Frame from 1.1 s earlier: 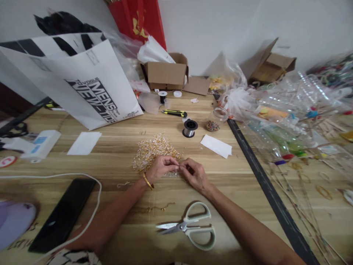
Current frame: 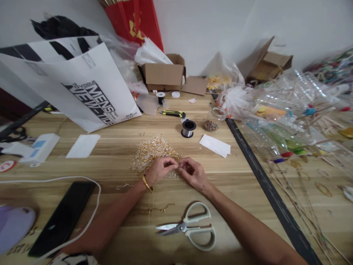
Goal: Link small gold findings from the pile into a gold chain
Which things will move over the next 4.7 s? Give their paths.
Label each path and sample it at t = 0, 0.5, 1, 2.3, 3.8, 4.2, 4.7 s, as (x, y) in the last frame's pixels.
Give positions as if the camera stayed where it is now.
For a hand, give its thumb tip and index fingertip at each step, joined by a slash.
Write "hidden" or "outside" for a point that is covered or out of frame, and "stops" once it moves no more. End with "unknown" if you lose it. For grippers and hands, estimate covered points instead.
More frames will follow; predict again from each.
right hand: (179, 169)/(179, 166) (182, 166)/(181, 168) (184, 164)/(183, 165) (183, 166)/(182, 168) stops

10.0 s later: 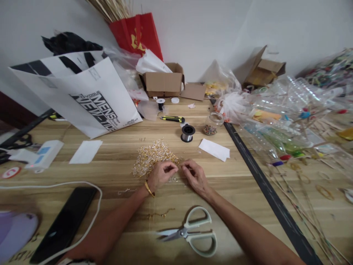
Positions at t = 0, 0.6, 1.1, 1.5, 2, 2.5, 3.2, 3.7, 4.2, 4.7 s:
left hand: (177, 169)/(178, 173) (177, 169)/(177, 172) (173, 164)/(173, 167) (169, 166)/(171, 167) (170, 171)/(169, 174) (172, 171)/(170, 173) (170, 169)/(173, 172) (173, 170)/(174, 172) (174, 169)/(176, 171) (175, 169)/(178, 170)

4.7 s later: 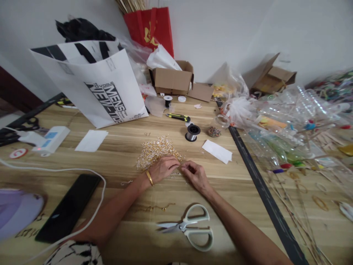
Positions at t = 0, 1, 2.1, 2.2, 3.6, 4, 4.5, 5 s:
small gold finding: (179, 165) (179, 167) (179, 172) stops
left hand: (179, 165)/(181, 167) (179, 167)/(180, 168) (180, 173)/(179, 176) stops

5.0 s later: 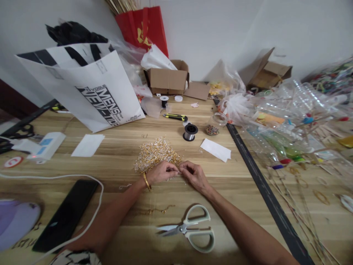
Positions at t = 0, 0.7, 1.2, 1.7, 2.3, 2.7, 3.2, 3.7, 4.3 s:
left hand: (179, 174)/(180, 176) (180, 174)/(179, 177) (180, 175)/(179, 176) (178, 170)/(178, 175) (179, 173)/(179, 174) (179, 172)/(178, 172) (182, 171)/(178, 172) (181, 167)/(177, 168) (180, 170)/(178, 170)

